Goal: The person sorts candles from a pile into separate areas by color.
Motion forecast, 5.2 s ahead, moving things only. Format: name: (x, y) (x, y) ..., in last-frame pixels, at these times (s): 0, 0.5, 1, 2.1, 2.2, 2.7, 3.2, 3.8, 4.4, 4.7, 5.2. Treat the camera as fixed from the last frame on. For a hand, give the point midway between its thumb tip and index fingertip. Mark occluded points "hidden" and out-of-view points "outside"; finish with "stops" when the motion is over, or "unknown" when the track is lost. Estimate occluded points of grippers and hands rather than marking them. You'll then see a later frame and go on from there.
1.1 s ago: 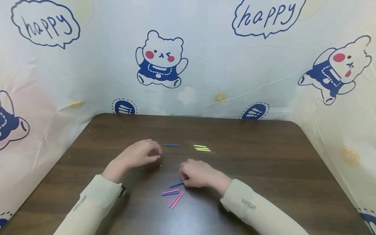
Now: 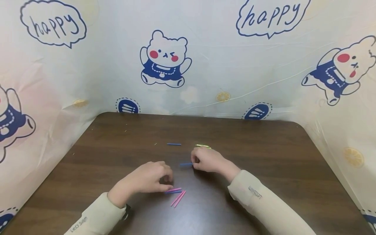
blue candle: (187, 164) (181, 156) (178, 151) (175, 146) stops
blue candle: (173, 192) (173, 192) (173, 192) (173, 191) (174, 191) (174, 191) (173, 191) (174, 191) (174, 188) (172, 185) (168, 175)
left hand: (165, 186) (171, 192) (171, 197) (165, 196) (164, 195) (160, 192) (159, 192) (159, 190) (159, 188) (158, 186) (154, 177)
right hand: (189, 165) (184, 158) (180, 153) (175, 147) (175, 147) (175, 147) (175, 147) (177, 146) (180, 145) (182, 146) (191, 143)

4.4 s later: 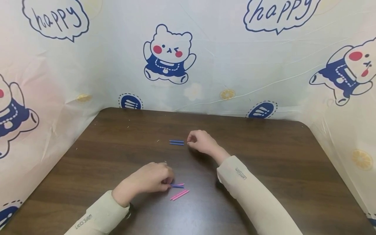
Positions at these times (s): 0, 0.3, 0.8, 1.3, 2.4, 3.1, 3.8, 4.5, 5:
blue candle: (176, 187) (174, 183) (170, 173) (168, 159) (175, 150) (176, 147) stops
left hand: (161, 186) (160, 183) (156, 175) (154, 161) (163, 150) (164, 148) (165, 146) (163, 146) (159, 151)
right hand: (183, 143) (185, 144) (193, 141) (200, 143) (185, 164) (177, 180) (173, 186) stops

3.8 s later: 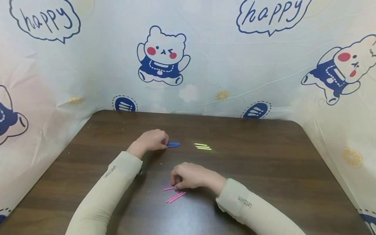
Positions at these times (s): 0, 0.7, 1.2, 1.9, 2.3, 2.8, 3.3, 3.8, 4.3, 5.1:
pink candle: (171, 188) (171, 188) (172, 188) (171, 180) (172, 172) (171, 163) (172, 159) (172, 155) stops
left hand: (161, 148) (159, 148) (154, 153) (146, 161) (144, 163) (151, 167) (155, 174) (159, 179) (163, 187) (164, 196)
right hand: (169, 188) (170, 190) (171, 187) (171, 180) (172, 172) (170, 163) (171, 159) (171, 155) stops

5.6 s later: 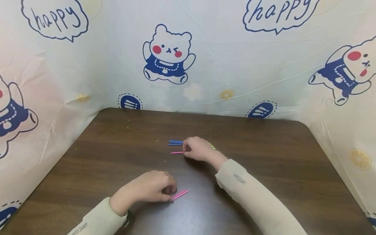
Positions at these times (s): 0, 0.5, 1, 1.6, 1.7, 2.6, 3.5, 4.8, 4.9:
pink candle: (179, 194) (179, 194) (179, 194) (179, 194) (178, 194) (178, 193) (170, 179) (173, 160) (174, 158)
left hand: (167, 198) (166, 199) (165, 201) (164, 197) (164, 197) (161, 194) (154, 181) (160, 163) (161, 161)
right hand: (179, 154) (185, 157) (189, 169) (189, 181) (189, 182) (187, 189) (184, 195) stops

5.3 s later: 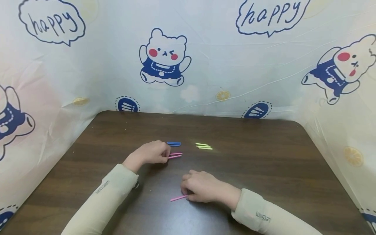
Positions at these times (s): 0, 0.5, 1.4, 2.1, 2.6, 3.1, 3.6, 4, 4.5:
pink candle: (179, 198) (179, 198) (180, 196) (180, 196) (180, 195) (181, 191) (181, 182) (179, 174) (177, 166)
left hand: (162, 159) (163, 159) (163, 158) (161, 159) (160, 160) (158, 163) (156, 162) (153, 161) (149, 159)
right hand: (182, 197) (182, 197) (184, 196) (185, 194) (185, 194) (186, 190) (185, 182) (183, 174) (181, 167)

